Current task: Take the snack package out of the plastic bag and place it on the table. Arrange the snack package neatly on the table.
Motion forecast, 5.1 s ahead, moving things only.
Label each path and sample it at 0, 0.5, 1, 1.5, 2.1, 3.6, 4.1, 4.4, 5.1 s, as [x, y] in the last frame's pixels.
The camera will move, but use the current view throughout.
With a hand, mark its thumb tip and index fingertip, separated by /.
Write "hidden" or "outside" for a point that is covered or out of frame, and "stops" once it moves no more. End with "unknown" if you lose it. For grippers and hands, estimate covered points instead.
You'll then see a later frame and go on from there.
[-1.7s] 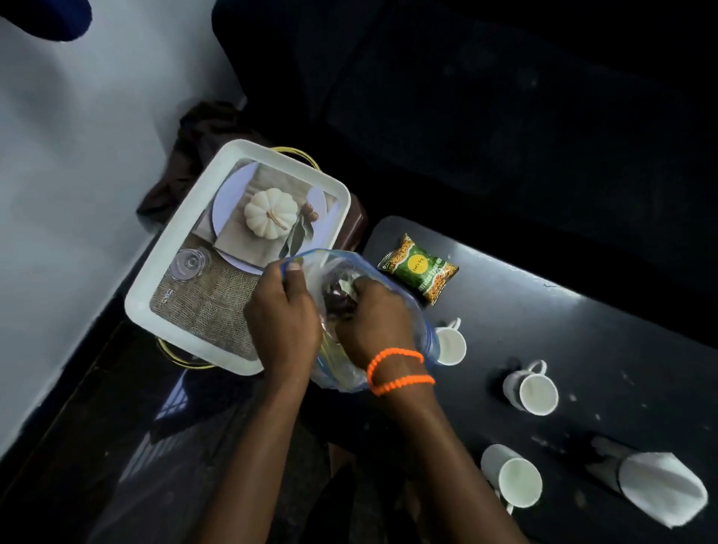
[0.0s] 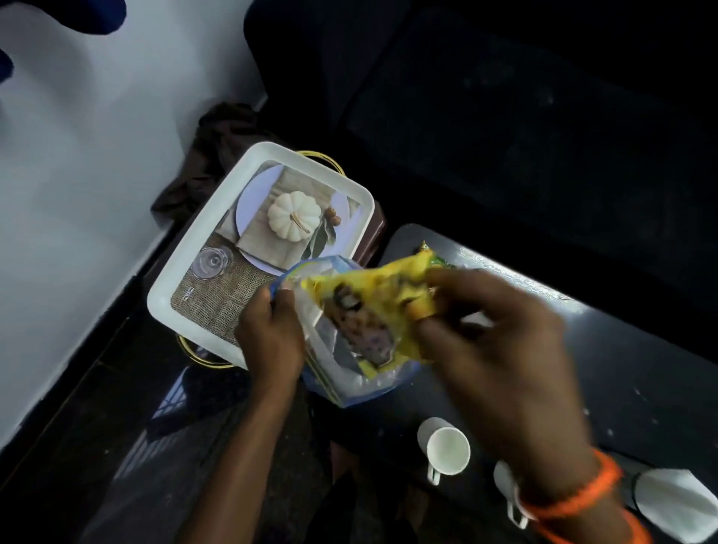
clear plastic zip bag with blue seal: [342, 337] [367, 339] [396, 342] [680, 395] outside hidden hidden hidden hidden
yellow soya chunks packet: [372, 312] [400, 312] [391, 310] [391, 310] [391, 310] [391, 310] [397, 310] [382, 316] [525, 300]
right hand: [419, 321]/[405, 280] [414, 300]/[410, 279] [399, 389]/[414, 279] [652, 370]/[647, 362] outside outside [426, 334]/[440, 309] [405, 325]/[428, 303] [535, 310]/[565, 302]

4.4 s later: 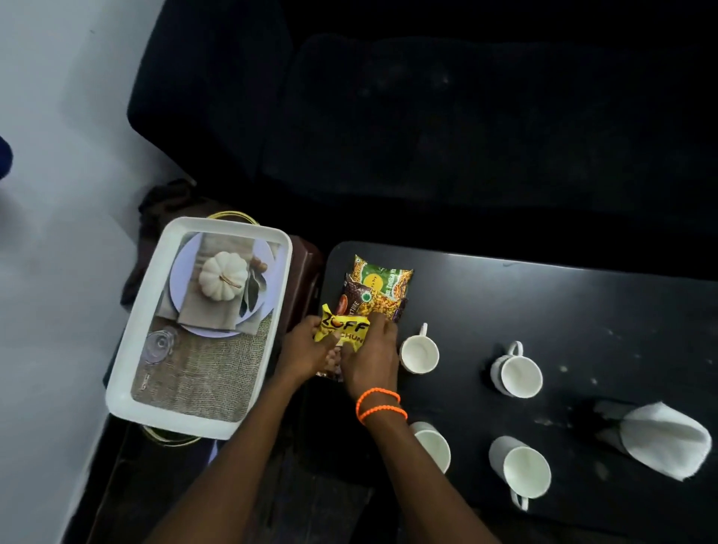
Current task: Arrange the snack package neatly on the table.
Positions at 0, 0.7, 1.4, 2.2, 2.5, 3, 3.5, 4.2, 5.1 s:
yellow soya chunks packet: [340, 340] [464, 282] [468, 295] [476, 300] stops
brown snack mixture packet: [368, 303] [368, 303] [368, 303] [365, 310] [355, 325] [485, 283] [582, 311] [585, 308] [580, 305]
left hand: [338, 336]/[328, 326] [456, 276]/[439, 245] [459, 297]/[467, 274] [342, 313]/[330, 325] [341, 311]/[352, 319] [478, 265]/[468, 264] [567, 299]/[563, 272] [557, 294]/[553, 271] [386, 286]/[376, 253]
right hand: [349, 345]/[366, 318] [467, 291]/[496, 273] [472, 305]/[486, 280] [378, 302]/[388, 283] [363, 313]/[366, 301] [488, 287]/[508, 269] [576, 322]/[612, 298] [578, 315]/[598, 285] [406, 286]/[406, 265]

